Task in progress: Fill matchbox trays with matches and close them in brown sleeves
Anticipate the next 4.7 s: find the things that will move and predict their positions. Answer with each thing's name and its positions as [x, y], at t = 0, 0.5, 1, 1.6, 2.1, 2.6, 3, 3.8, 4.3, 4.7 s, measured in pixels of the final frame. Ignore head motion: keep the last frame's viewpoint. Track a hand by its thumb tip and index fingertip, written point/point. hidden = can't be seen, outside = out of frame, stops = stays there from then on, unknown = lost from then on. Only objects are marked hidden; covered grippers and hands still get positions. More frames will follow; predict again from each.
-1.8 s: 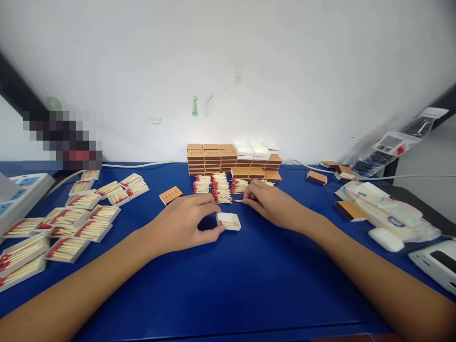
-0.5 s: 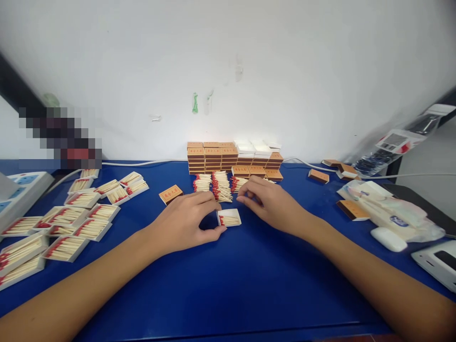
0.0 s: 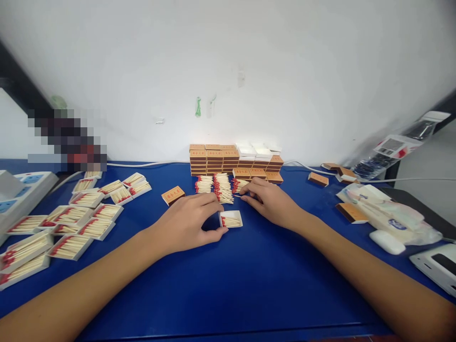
red-tipped matchstick: hidden hidden hidden hidden hidden [240, 197] [240, 199] [229, 217] hidden hidden
right hand: [245, 196]/[241, 196] [242, 202]/[243, 205] [247, 194]/[246, 197] [246, 197]/[247, 199] [247, 193]/[243, 193] [248, 195]/[248, 197] [248, 197]/[249, 201] [236, 212]/[238, 214] [250, 195]/[251, 198] [252, 197]/[252, 200]

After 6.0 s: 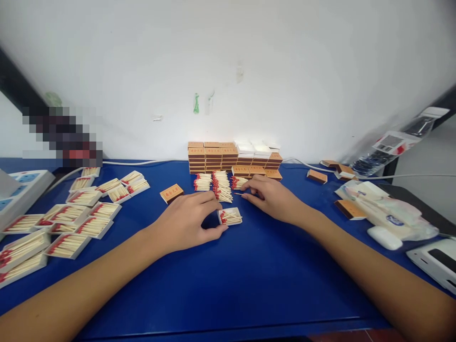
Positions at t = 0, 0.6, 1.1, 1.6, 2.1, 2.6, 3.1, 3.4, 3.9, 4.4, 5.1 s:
right hand: [246, 194]/[243, 192] [246, 193]/[242, 189] [246, 192]/[245, 195] [243, 197]/[244, 196] [244, 196]/[244, 196] [244, 194]/[244, 197] [238, 215]/[240, 216] [237, 212]/[240, 216] [236, 212]/[243, 216] [236, 213]/[234, 215] [238, 210]/[236, 214]

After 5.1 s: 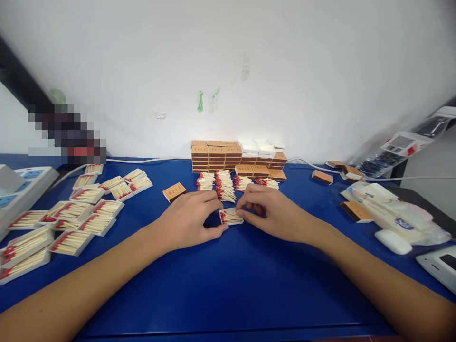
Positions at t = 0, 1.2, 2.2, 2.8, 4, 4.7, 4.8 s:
white matchbox tray: [231, 217] [231, 215] [236, 224] [235, 227] [233, 225] stops
left hand: [226, 224]/[222, 215] [226, 223]/[221, 213] [229, 231]/[227, 220] [229, 235]/[225, 223] [226, 233]/[223, 220] stops
right hand: [241, 210]/[239, 213] [239, 210]/[239, 212] [235, 199]/[237, 201] [235, 205]/[237, 208] [234, 204]/[232, 204] stops

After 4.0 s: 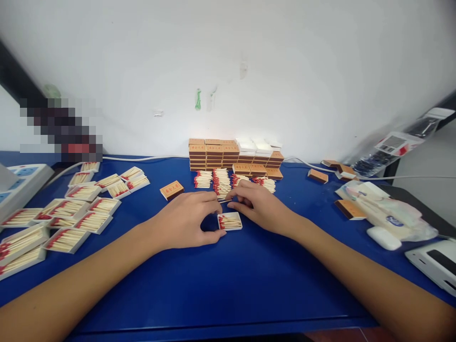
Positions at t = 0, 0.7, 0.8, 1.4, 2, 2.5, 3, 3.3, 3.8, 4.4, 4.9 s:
white matchbox tray: [229, 222] [227, 220] [228, 220] [226, 217] [224, 215] [225, 216] [225, 217] [224, 217] [221, 214] stops
red-tipped matchstick: [224, 201] [224, 202] [224, 202] [227, 202] [231, 204] [225, 215] hidden hidden hidden hidden hidden
left hand: [223, 230]/[219, 218] [221, 228]/[218, 216] [221, 228]/[218, 216] [220, 226]/[217, 214] [219, 224]/[215, 213] [220, 224]/[216, 213] [219, 225]/[215, 214] [218, 225]/[214, 214] [217, 221]/[211, 213] stops
right hand: [231, 202]/[229, 202] [230, 200]/[231, 202] [230, 200]/[230, 201] [233, 200]/[236, 203] [237, 203]/[242, 206] [233, 209]/[235, 212] [231, 201]/[232, 204] [225, 200]/[224, 201] [225, 206]/[227, 208] [228, 199]/[223, 200] [229, 202]/[232, 206]

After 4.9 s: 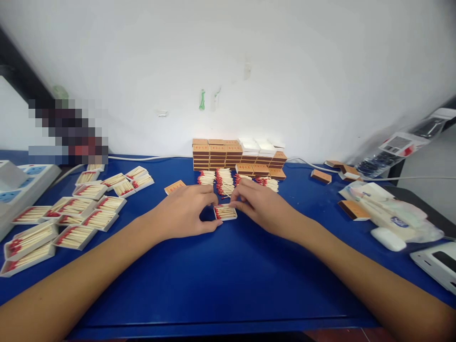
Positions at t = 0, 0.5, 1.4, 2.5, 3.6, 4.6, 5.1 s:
white matchbox tray: [225, 213] [225, 212] [225, 212] [226, 212] [226, 212] [229, 208] [231, 205]
brown matchbox sleeve: [175, 188] [175, 188] [175, 188] [175, 188] [175, 188] [180, 190] [208, 201]
left hand: [220, 220]/[215, 210] [220, 220]/[215, 210] [221, 218]/[216, 210] [222, 219]/[218, 209] [222, 219]/[219, 214] [184, 196]/[177, 192] [209, 210]/[212, 201]
right hand: [232, 201]/[235, 205] [232, 196]/[235, 199] [232, 205]/[231, 209] [231, 208]/[229, 209] [233, 206]/[232, 208] [236, 217]/[235, 206] [239, 212]/[232, 198]

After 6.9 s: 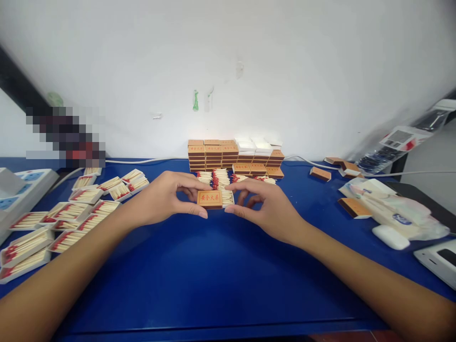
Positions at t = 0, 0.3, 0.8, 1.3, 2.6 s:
white matchbox tray: [223, 199] [224, 181] hidden hidden hidden
brown matchbox sleeve: [209, 199] [212, 183] [209, 180] [193, 136] [195, 134]
left hand: [212, 216]/[215, 192] [219, 198]/[215, 175] [212, 190]/[207, 171] [198, 141]/[190, 134] [208, 198]/[206, 199]
right hand: [226, 207]/[225, 191] [228, 200]/[226, 171] [228, 200]/[224, 178] [237, 195]/[230, 193] [274, 159]/[278, 170]

